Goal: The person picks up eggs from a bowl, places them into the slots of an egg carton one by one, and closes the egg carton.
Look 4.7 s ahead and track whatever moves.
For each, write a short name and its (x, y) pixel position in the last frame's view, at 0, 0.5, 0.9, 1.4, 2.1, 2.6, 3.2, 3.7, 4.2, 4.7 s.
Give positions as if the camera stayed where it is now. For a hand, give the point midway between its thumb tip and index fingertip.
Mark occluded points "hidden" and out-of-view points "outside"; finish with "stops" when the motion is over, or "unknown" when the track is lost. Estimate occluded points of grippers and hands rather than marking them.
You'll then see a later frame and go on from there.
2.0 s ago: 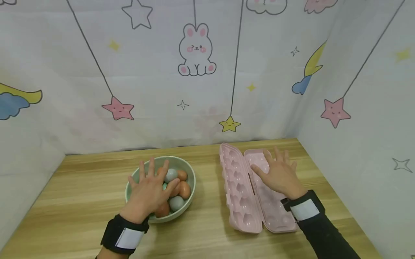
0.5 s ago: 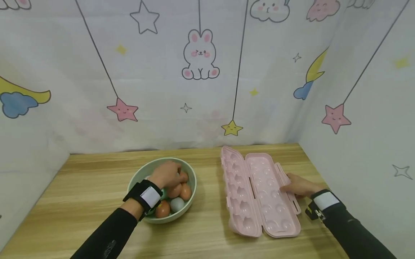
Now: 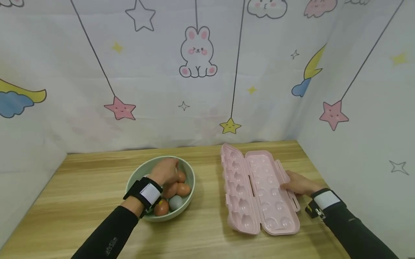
pink egg carton: (258, 191) (258, 192) (260, 194) (260, 196) (261, 203) stops
gray egg: hidden hidden (173, 164) (193, 165) hidden hidden hidden hidden hidden (223, 170)
left hand: (176, 173) (174, 167) (175, 167) (193, 168) (218, 169) (223, 171) (224, 174) (224, 175) (226, 168) (175, 185)

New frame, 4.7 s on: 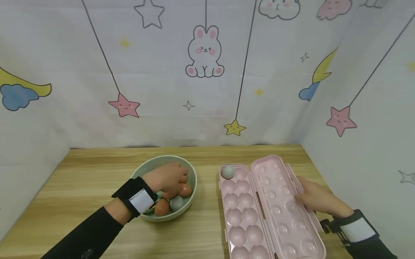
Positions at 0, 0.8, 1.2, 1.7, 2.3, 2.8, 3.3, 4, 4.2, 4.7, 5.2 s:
brown egg: (170, 193) (172, 189) hidden hidden hidden hidden hidden hidden hidden (241, 173) (241, 173)
left hand: (178, 185) (173, 188) (181, 179) (199, 171) (233, 167) (243, 170) (241, 175) (241, 173) (240, 168) (202, 160) (164, 176)

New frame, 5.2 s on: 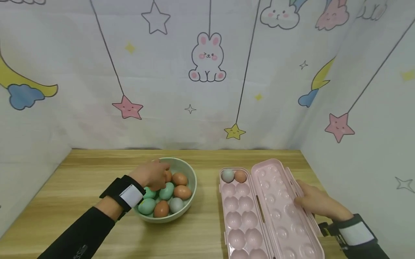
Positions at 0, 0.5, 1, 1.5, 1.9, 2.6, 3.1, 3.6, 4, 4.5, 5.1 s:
brown egg: (155, 184) (155, 184) (155, 184) hidden hidden hidden hidden hidden (229, 189) stops
left hand: (165, 177) (159, 187) (160, 184) (184, 174) (205, 178) (230, 185) (231, 184) (232, 182) (220, 173) (179, 168) (168, 175)

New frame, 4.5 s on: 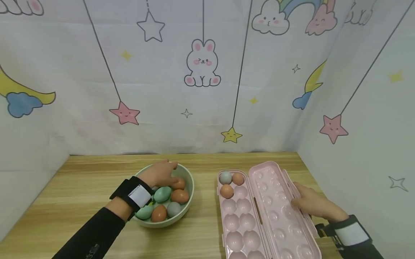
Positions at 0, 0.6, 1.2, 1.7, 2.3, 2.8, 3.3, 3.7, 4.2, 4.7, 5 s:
left hand: (176, 172) (166, 178) (166, 180) (167, 179) (173, 171) (203, 169) (237, 184) (241, 185) (241, 189) (240, 190) (237, 190)

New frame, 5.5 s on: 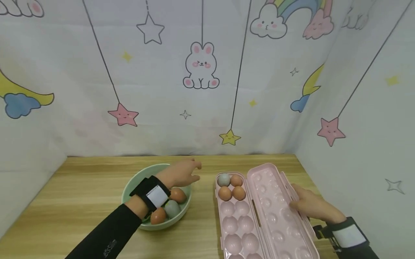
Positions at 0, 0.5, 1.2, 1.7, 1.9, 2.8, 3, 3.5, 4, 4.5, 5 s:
brown egg: (164, 184) (164, 184) (162, 184) hidden hidden hidden hidden (233, 207) (230, 210) stops
left hand: (198, 173) (166, 180) (167, 183) (164, 183) (164, 179) (202, 191) (216, 198) (229, 207) (227, 208) (225, 207) (212, 196)

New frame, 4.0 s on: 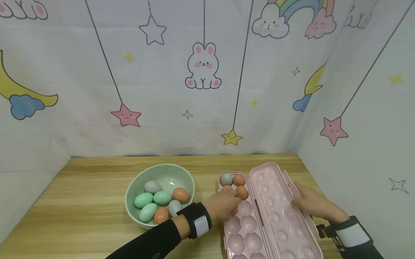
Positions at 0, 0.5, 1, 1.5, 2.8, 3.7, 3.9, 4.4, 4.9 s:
mint green egg: (163, 198) (163, 198) (163, 198) hidden (164, 197) hidden hidden (243, 195) (248, 205)
left hand: (229, 208) (227, 207) (214, 196) (178, 186) (171, 187) (209, 186) (218, 189) (238, 195) (242, 205)

